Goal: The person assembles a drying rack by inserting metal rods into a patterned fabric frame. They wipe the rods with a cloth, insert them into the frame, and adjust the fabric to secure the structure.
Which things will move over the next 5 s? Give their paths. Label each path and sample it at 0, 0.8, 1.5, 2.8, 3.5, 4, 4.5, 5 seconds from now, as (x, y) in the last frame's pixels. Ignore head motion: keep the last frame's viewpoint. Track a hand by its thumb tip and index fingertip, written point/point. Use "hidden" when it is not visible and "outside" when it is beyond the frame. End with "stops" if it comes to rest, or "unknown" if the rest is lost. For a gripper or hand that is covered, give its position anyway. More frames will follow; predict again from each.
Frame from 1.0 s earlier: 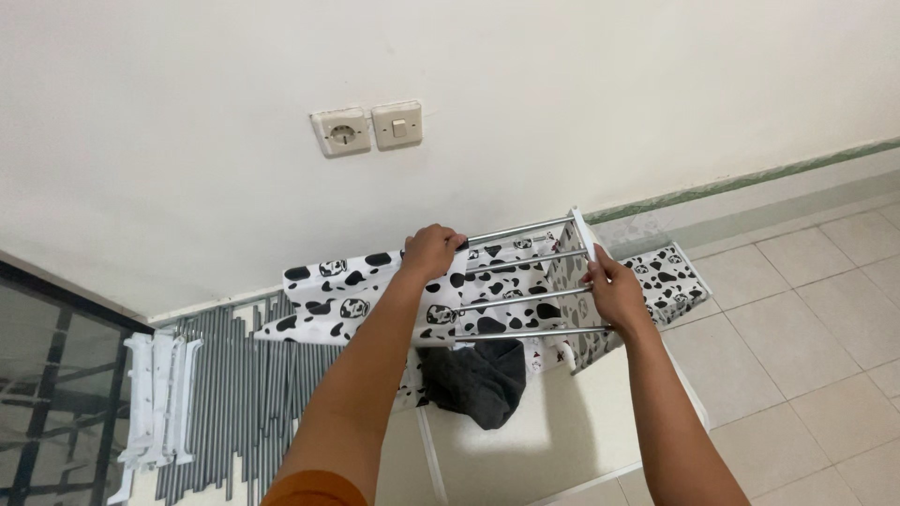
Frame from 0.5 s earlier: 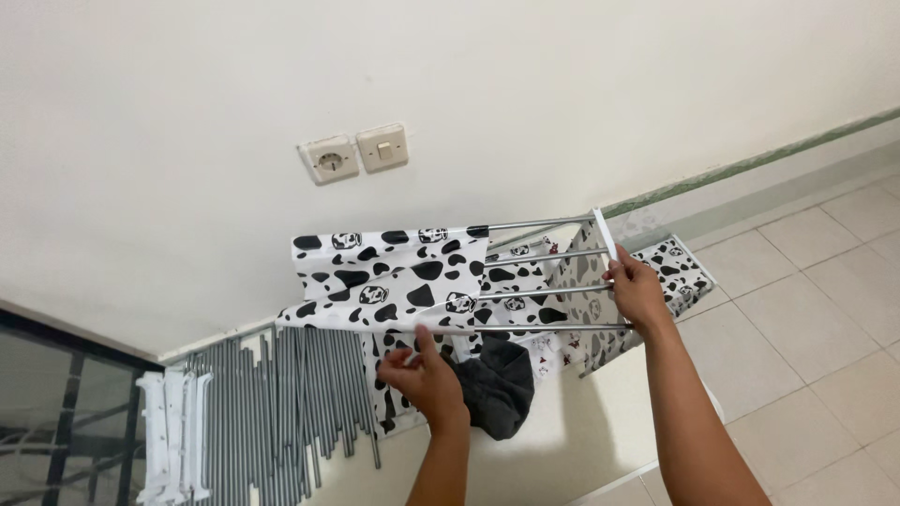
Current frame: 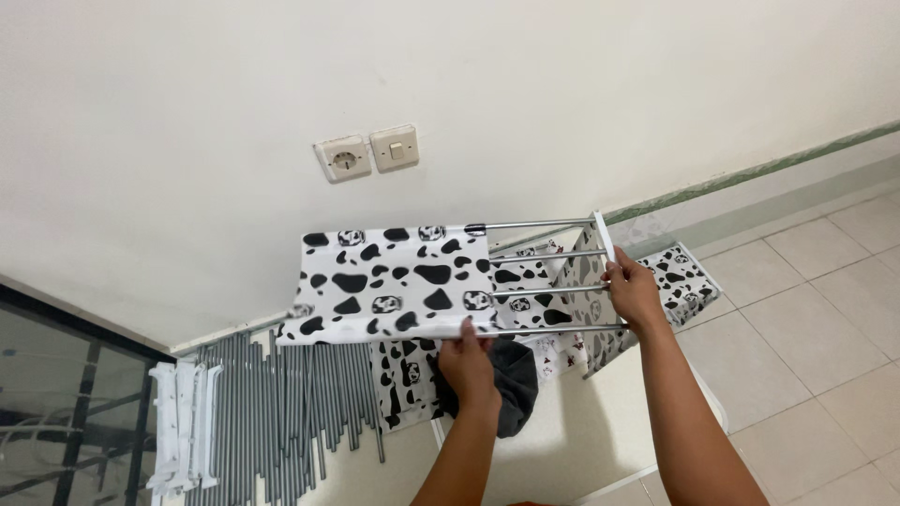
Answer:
cow-print fabric shelf cover: (394, 284) (440, 304) (482, 305) (505, 292) (531, 267) (558, 269) stops
metal rod frame with white end bracket: (607, 256) (595, 258) (595, 256) (613, 268) (634, 257) (649, 252) stops
white bracket with cow-print side panel: hidden hidden hidden hidden hidden (447, 314) (458, 309) (427, 301)
left hand: (464, 323)/(475, 324) (499, 232)/(493, 220) (573, 227)/(563, 215) (623, 334)/(625, 319) (584, 367)/(583, 364) (474, 350)/(452, 343) (477, 346)/(463, 348) (434, 330)/(429, 335)
right hand: (609, 265)/(610, 248) (599, 266)/(601, 252) (603, 265)/(601, 250) (615, 269)/(605, 250) (635, 264)/(630, 246) (654, 261)/(654, 249) stops

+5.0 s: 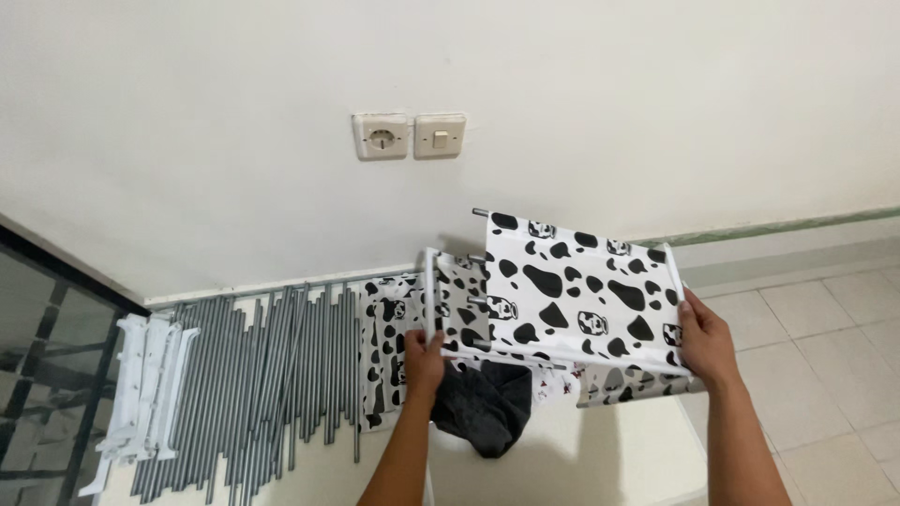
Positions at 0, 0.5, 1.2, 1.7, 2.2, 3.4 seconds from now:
cow-print fabric shelf cover: (582, 292) (579, 289) (554, 296) (545, 305) stops
metal rod frame with white end bracket: (678, 292) (679, 291) (657, 289) (653, 288) (655, 291) (656, 314)
white bracket with cow-print side panel: (436, 299) (406, 317) (388, 301) (415, 303) (420, 305) (413, 313)
left hand: (439, 331)/(431, 334) (394, 340)/(368, 303) (391, 223)/(391, 253) (437, 267)/(435, 263) (440, 271)/(438, 263) (422, 274)/(410, 278)
right hand: (685, 304)/(682, 292) (683, 303)/(681, 289) (661, 297)/(659, 284) (658, 299)/(654, 285) (661, 300)/(656, 284) (445, 361)/(434, 363)

